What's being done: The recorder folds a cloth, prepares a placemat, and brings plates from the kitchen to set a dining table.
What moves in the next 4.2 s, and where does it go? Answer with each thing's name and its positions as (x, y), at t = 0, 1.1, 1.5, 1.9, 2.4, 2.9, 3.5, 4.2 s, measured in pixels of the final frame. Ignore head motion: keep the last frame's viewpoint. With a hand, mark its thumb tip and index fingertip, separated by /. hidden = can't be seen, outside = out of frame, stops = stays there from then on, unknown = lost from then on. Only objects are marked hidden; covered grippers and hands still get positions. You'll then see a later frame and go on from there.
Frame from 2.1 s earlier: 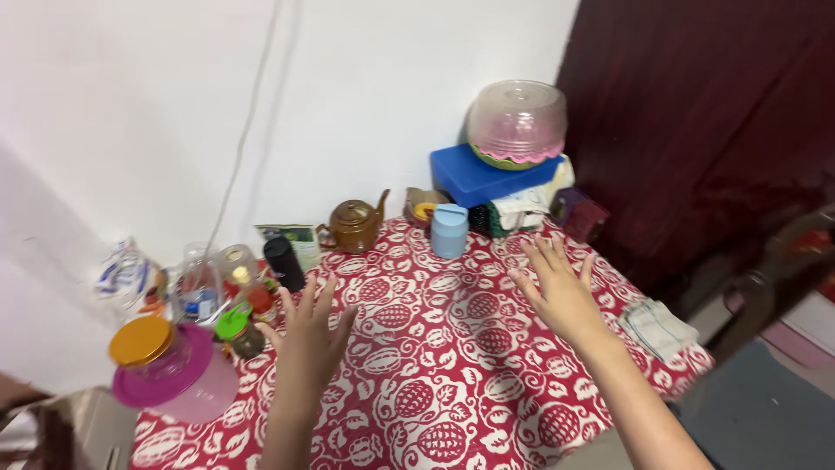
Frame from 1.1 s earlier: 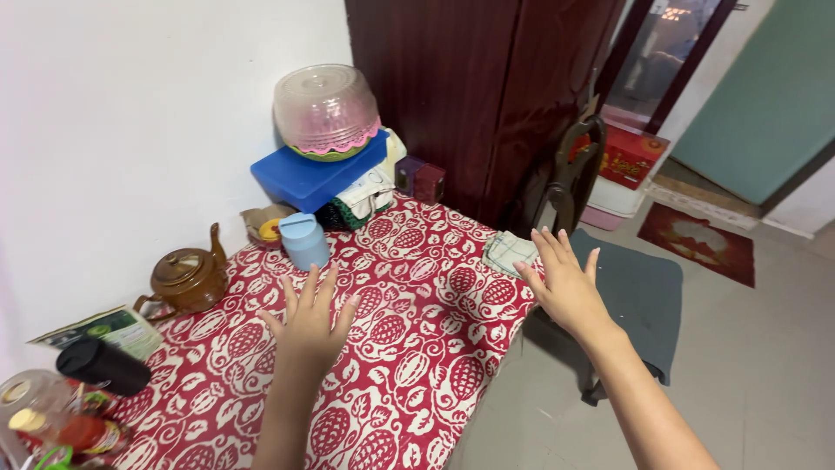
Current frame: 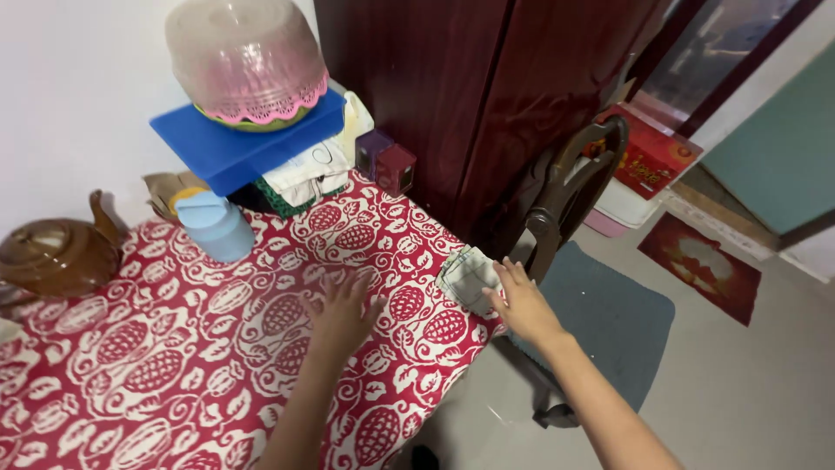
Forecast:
green and white plaid cloth: (470, 278) (463, 278) (437, 312) (441, 309) (369, 254) (342, 214) (417, 297) (370, 362)
left hand: (383, 299)/(367, 272) (419, 304)/(426, 293) (427, 363)/(423, 340) (442, 335)/(426, 310) (372, 273)/(354, 255) (346, 230)/(329, 213) (423, 323)/(406, 298) (374, 395)/(355, 367)
right hand: (486, 291)/(497, 263) (489, 292)/(495, 294) (480, 322)/(494, 306) (444, 320)/(450, 294) (375, 263)/(375, 238) (349, 220)/(347, 198) (423, 306)/(425, 280) (374, 377)/(376, 343)

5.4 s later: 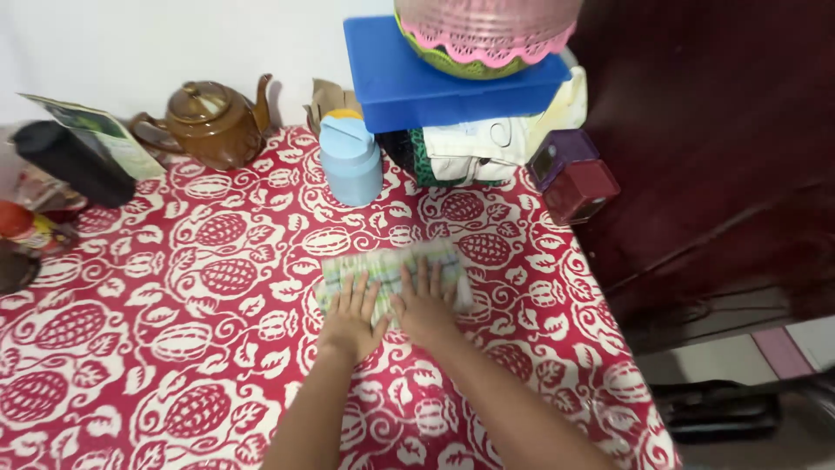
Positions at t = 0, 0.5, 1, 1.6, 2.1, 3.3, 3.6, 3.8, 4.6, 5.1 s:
green and white plaid cloth: (393, 279) (386, 452) (375, 443) (294, 227) (277, 210) (267, 449) (231, 330) (216, 265) (187, 319) outside
left hand: (388, 312)/(374, 277) outside/(364, 451) outside/(349, 433) (285, 249)/(271, 223) (266, 227)/(260, 205) outside/(235, 444) (218, 356)/(208, 324) (203, 282)/(198, 254) (176, 344)/(170, 312) outside
right hand: (393, 293)/(404, 259) outside/(406, 424) (370, 466)/(389, 412) (287, 241)/(303, 206) (274, 220)/(287, 192) outside/(283, 419) (221, 349)/(246, 306) (209, 275)/(233, 241) (173, 336)/(201, 296) outside

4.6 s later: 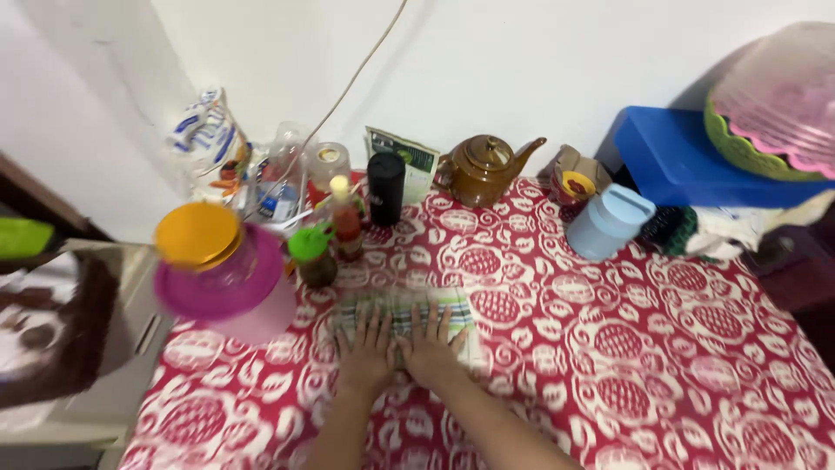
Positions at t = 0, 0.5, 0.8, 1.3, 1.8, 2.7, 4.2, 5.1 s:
green and white plaid cloth: (404, 325) outside outside (336, 401) (318, 392) outside outside (473, 266)
left hand: (393, 345)/(385, 315) outside outside (321, 425)/(321, 388) (300, 416)/(298, 378) outside outside (459, 285)/(456, 262)
right hand: (400, 338)/(417, 307) outside outside (330, 415)/(356, 372) (324, 407)/(349, 368) outside outside (473, 275)/(485, 252)

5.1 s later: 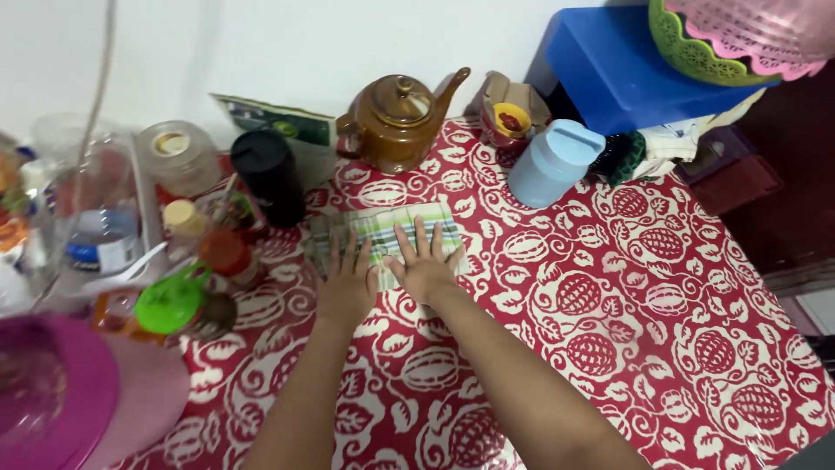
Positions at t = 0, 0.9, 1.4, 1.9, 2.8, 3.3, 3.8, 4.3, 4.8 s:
green and white plaid cloth: (384, 245) (549, 417) (655, 427) (703, 352) (717, 308) (715, 307) (754, 302) stops
left hand: (373, 268)/(366, 240) (525, 438)/(509, 401) (622, 443)/(616, 404) (658, 329)/(674, 319) (682, 313)/(669, 306) (690, 333)/(674, 307) (607, 385)/(593, 361) outside outside
right hand: (385, 257)/(397, 224) (541, 432)/(545, 385) (644, 448)/(645, 407) (699, 394)/(714, 368) (739, 299)/(727, 290) (702, 334)/(694, 311) (711, 381)/(709, 349) outside/(826, 451) outside

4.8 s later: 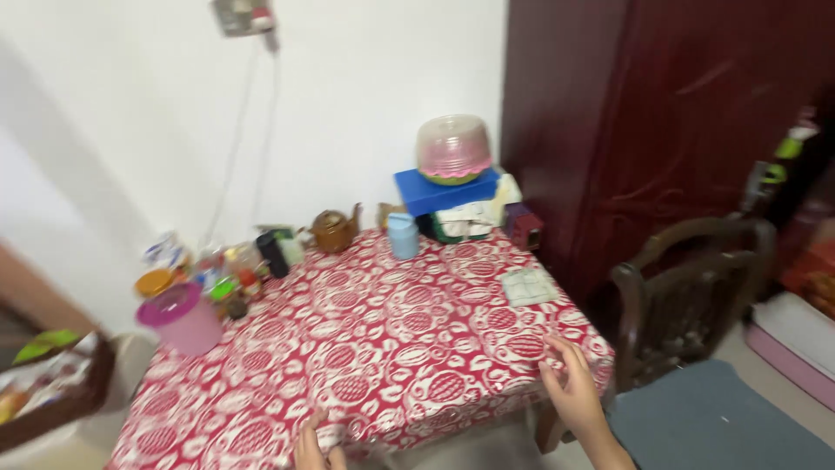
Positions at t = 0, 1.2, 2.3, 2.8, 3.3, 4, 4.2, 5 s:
pink placemat: hidden hidden hidden (670, 4) (670, 4) (670, 4) (670, 4) outside
left hand: (330, 445)/(323, 414) outside outside outside outside (822, 22)/(819, 4) (747, 25)/(750, 4) outside
right hand: (540, 365)/(545, 340) outside outside outside outside outside (785, 17)/outside outside

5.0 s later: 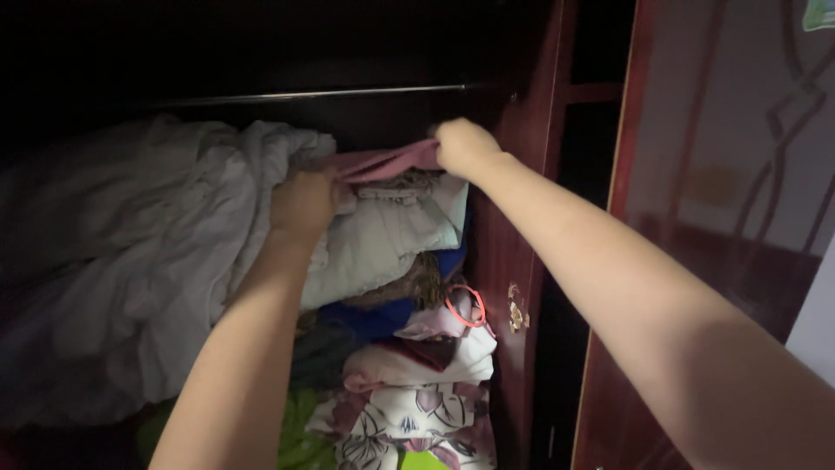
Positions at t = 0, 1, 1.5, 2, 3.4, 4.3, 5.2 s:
pink placemat: (381, 163) (384, 361) outside outside hidden outside outside
left hand: (335, 187)/(332, 181) (299, 332)/(305, 323) outside unknown
right hand: (442, 149)/(435, 145) (588, 421)/(543, 421) outside outside unknown

